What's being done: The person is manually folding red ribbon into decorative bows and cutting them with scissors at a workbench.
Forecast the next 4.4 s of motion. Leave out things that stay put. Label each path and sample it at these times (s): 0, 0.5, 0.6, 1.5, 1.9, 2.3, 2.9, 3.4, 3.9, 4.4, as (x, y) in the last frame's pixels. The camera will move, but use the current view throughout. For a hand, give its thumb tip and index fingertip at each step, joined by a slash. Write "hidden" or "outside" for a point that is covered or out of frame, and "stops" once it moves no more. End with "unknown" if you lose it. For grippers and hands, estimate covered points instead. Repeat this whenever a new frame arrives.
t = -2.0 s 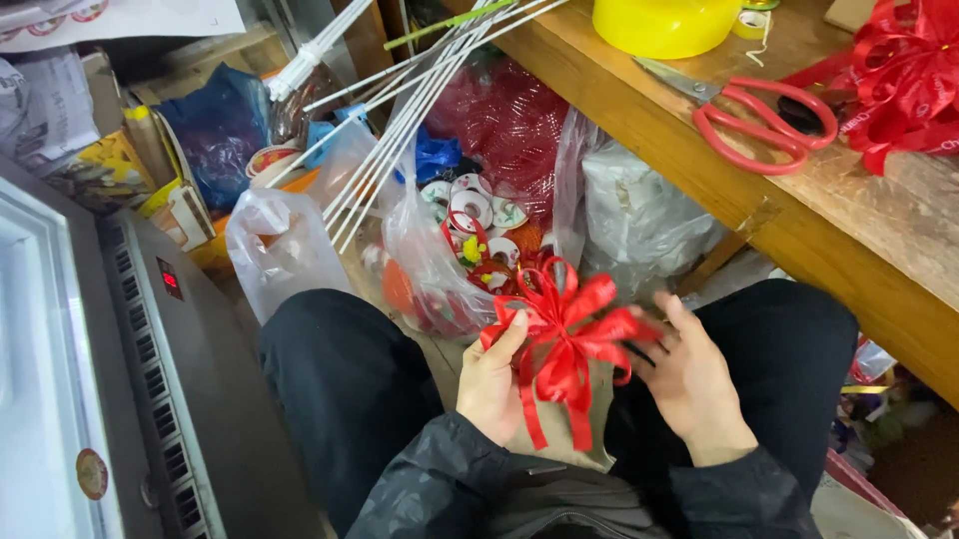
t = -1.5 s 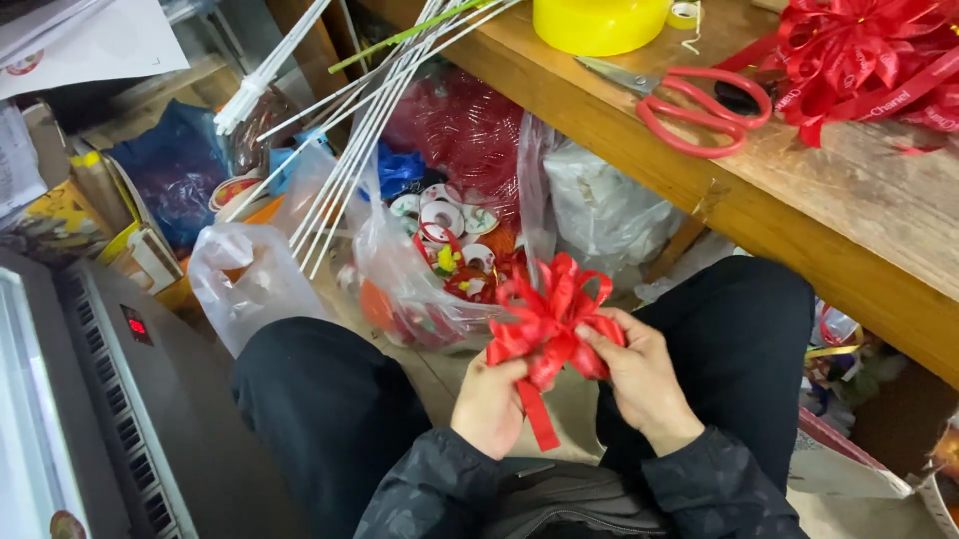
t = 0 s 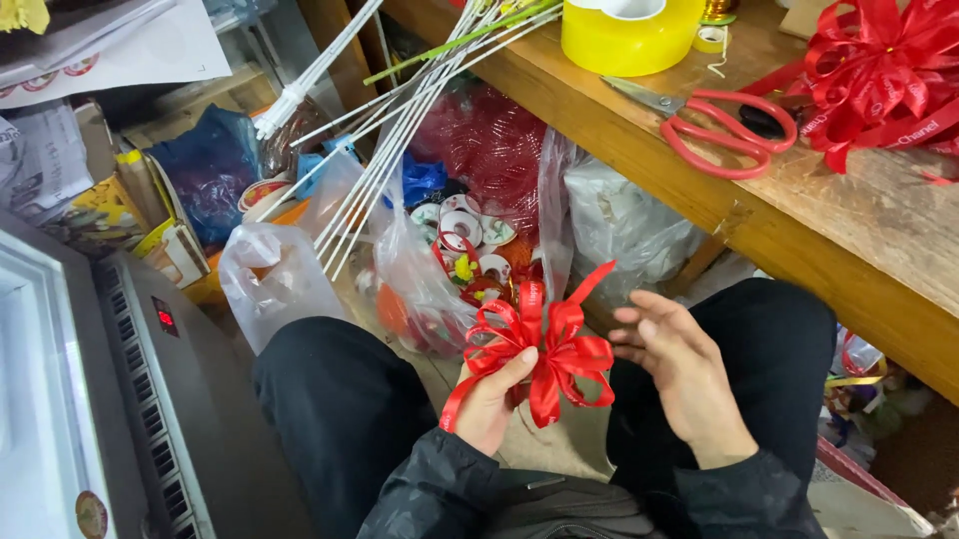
red ribbon bow: (542, 350) (558, 320) (567, 304) (540, 151) (494, 122) (489, 129) (490, 131) (432, 118) (404, 111) (417, 112)
red-handled scissors: (704, 123) (704, 123) (704, 123) (704, 123) (704, 123) (704, 123) (704, 123) (707, 119) (730, 70) (569, 253)
left hand: (532, 348)/(537, 328) (534, 322)/(551, 308) (540, 303)/(552, 298) (526, 137)/(511, 126) (503, 135)/(503, 124) (509, 131)/(504, 120) (504, 130)/(498, 120) (454, 114)/(447, 103) (429, 110)/(421, 95) (438, 115)/(430, 104)
right hand: (637, 329)/(628, 300) (628, 277)/(590, 271) (600, 279)/(594, 250) (597, 85)/(614, 75) (540, 143)/(531, 165) (515, 164)/(521, 178) (605, 114)/(604, 113) (720, 144)/(747, 103) (719, 86)/(735, 68) (580, 251)/(552, 251)

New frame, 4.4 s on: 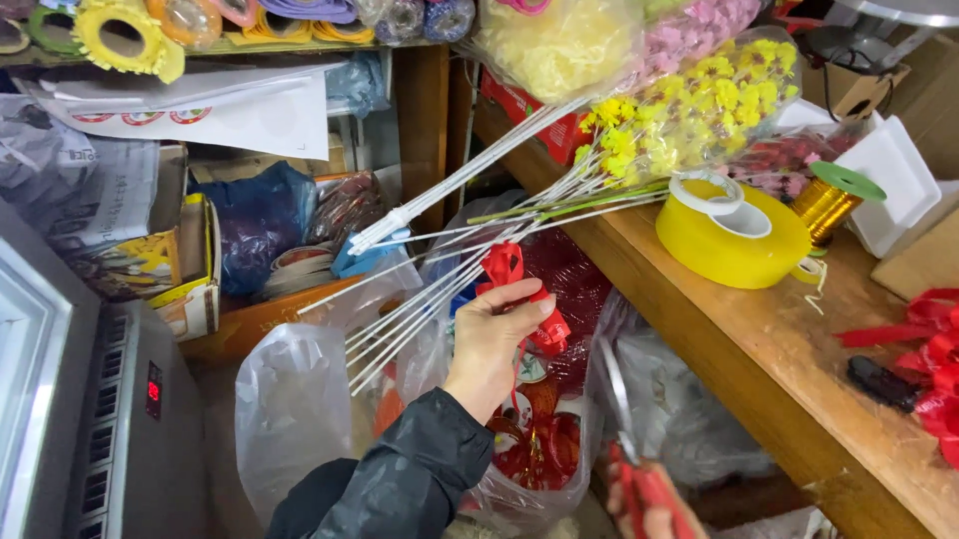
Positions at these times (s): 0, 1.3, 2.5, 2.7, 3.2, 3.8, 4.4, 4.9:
red ribbon bow: (524, 292) (552, 311) (532, 287) (528, 286) (528, 285) (525, 286) (526, 288) (518, 282)
red-handled scissors: (635, 472) (657, 362) (610, 460) (604, 454) (607, 453) (616, 458) (618, 460) (631, 486)
left hand: (550, 307)/(538, 285) (582, 338)/(570, 305) (563, 318)/(546, 282) (562, 316)/(543, 281) (564, 315)/(544, 281) (559, 314)/(541, 280) (562, 317)/(543, 282) (550, 311)/(533, 277)
right hand: (652, 478)/(615, 461) (605, 372)/(632, 368) (609, 462)/(576, 446) (599, 455)/(574, 446) (597, 450)/(586, 461) (603, 455)/(599, 471) (601, 458)/(613, 483) (642, 493)/(619, 469)

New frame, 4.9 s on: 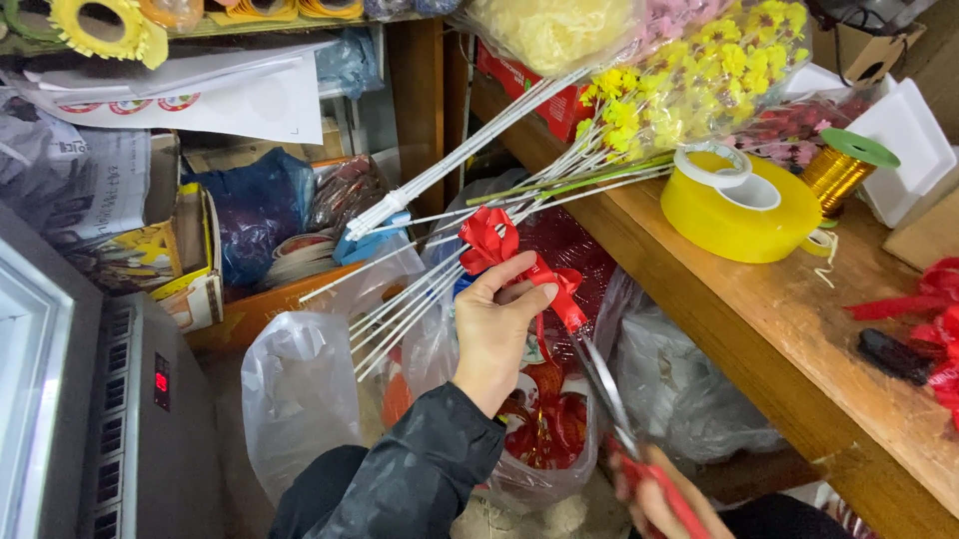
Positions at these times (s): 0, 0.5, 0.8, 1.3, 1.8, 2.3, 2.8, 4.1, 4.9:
red ribbon bow: (520, 262) (558, 298) (557, 297) (554, 297) (552, 295) (553, 295) (558, 299) (565, 305) (567, 306)
red-handled scissors: (637, 464) (685, 465) (678, 460) (673, 457) (671, 454) (676, 459) (681, 463) stops
left hand: (554, 291)/(536, 257) (574, 326)/(570, 287) (572, 326)/(569, 285) (572, 325)/(569, 284) (573, 323)/(569, 283) (575, 324)/(570, 283) (576, 326)/(572, 284) (581, 332)/(578, 291) (583, 333)/(581, 294)
right hand: (649, 471)/(625, 447) (697, 478)/(634, 468) (694, 474)/(631, 469) (686, 475)/(641, 476) (684, 461)/(642, 476) (696, 471)/(648, 485) (693, 471)/(659, 494) (681, 480)/(674, 494) (680, 486)/(675, 492)

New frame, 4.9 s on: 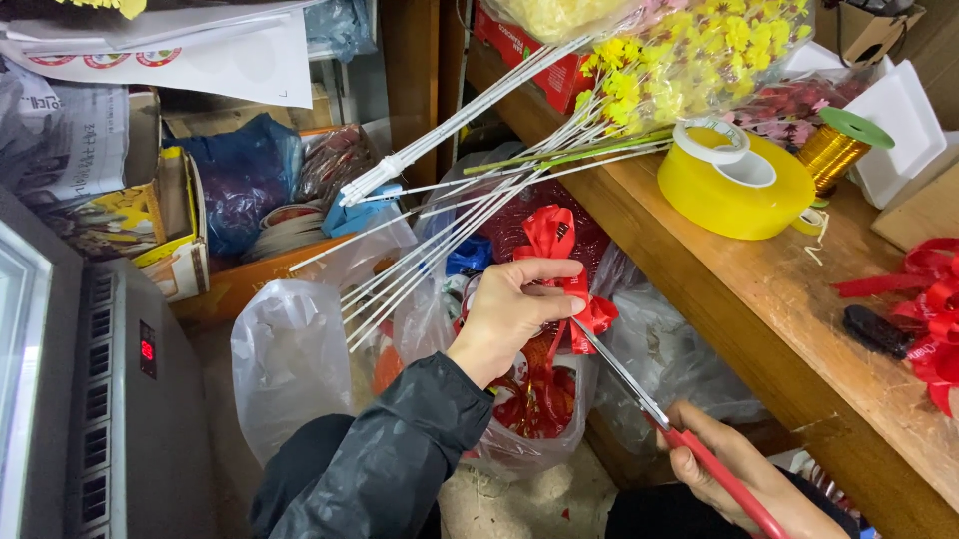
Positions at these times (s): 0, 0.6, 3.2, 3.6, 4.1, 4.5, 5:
red ribbon bow: (566, 279) (561, 275) (562, 274) (495, 274) (479, 273) (476, 272) (467, 272)
red-handled scissors: (677, 439) (675, 451) (679, 351) (608, 409) (569, 411) (569, 403) (562, 400)
left hand: (582, 306)/(580, 267) (580, 299)/(575, 261) (540, 279)/(545, 257) (502, 272)/(499, 252) stops
right hand: (673, 455)/(666, 461) (698, 451)/(655, 430) (641, 364)/(633, 381) (613, 413)/(579, 396) (566, 405)/(540, 402) (566, 396)/(546, 410) (558, 389)/(546, 412)

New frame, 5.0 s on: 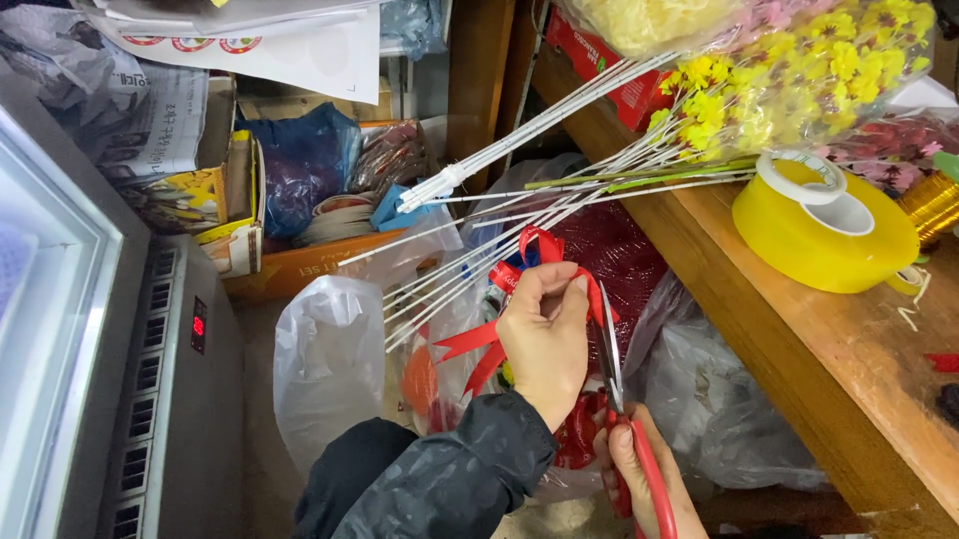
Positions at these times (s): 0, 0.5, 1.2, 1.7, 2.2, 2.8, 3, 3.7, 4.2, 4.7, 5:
red ribbon bow: (539, 280) (536, 279) (538, 280) (543, 290) (564, 313) (562, 313) (564, 314) (563, 318) (562, 318) (564, 316) (558, 310)
red-handled scissors: (620, 427) (634, 434) (639, 438) (660, 460) (643, 460) (642, 458) (641, 455) (653, 468) (652, 468) (651, 469) (645, 478)
left hand: (577, 284)/(575, 272) (573, 282)/(570, 271) (575, 285)/(573, 274) (559, 288)/(555, 276) (577, 313)/(579, 307) (578, 312)/(580, 306) (578, 312)/(580, 306) (577, 311)/(580, 303) (576, 312)/(579, 305) (577, 314)/(580, 306) (562, 298)/(566, 289)
right hand: (619, 414)/(600, 436) (623, 427)/(621, 458) (623, 432)/(635, 458) (675, 461)/(620, 456) (651, 454)/(607, 460) (653, 458)/(612, 463) (646, 461)/(634, 481) (647, 472)/(639, 490) (640, 472)/(634, 488) (636, 474)/(639, 488) (642, 491)/(621, 492)

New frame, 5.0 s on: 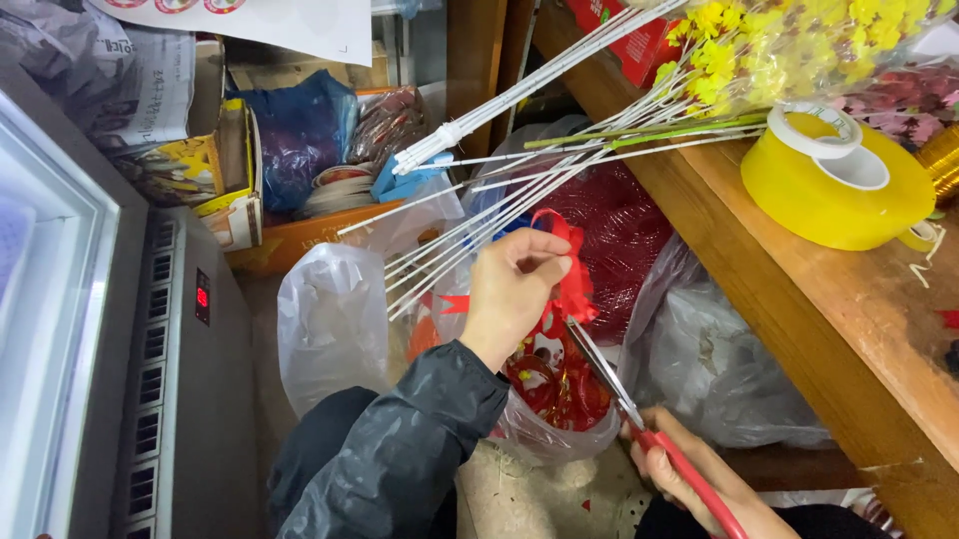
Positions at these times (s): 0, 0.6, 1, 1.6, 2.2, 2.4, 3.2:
red ribbon bow: (560, 273) (612, 293) (578, 270) (687, 340) (683, 361) (676, 336) (704, 381)
red-handled scissors: (647, 437) (683, 341) (759, 373) outside stops
left hand: (564, 260)/(568, 251) (617, 292)/(621, 279) (592, 263)/(590, 266) (652, 290)/(657, 315) (653, 353)/(656, 329) (645, 340)/(648, 323) (641, 330)/(635, 333)
right hand: (645, 449)/(624, 451) (615, 347)/(637, 332) (725, 389)/(763, 368) (692, 409)/(739, 330) (711, 375)/(713, 358) (808, 396)/(806, 384) (713, 394)/(718, 381)

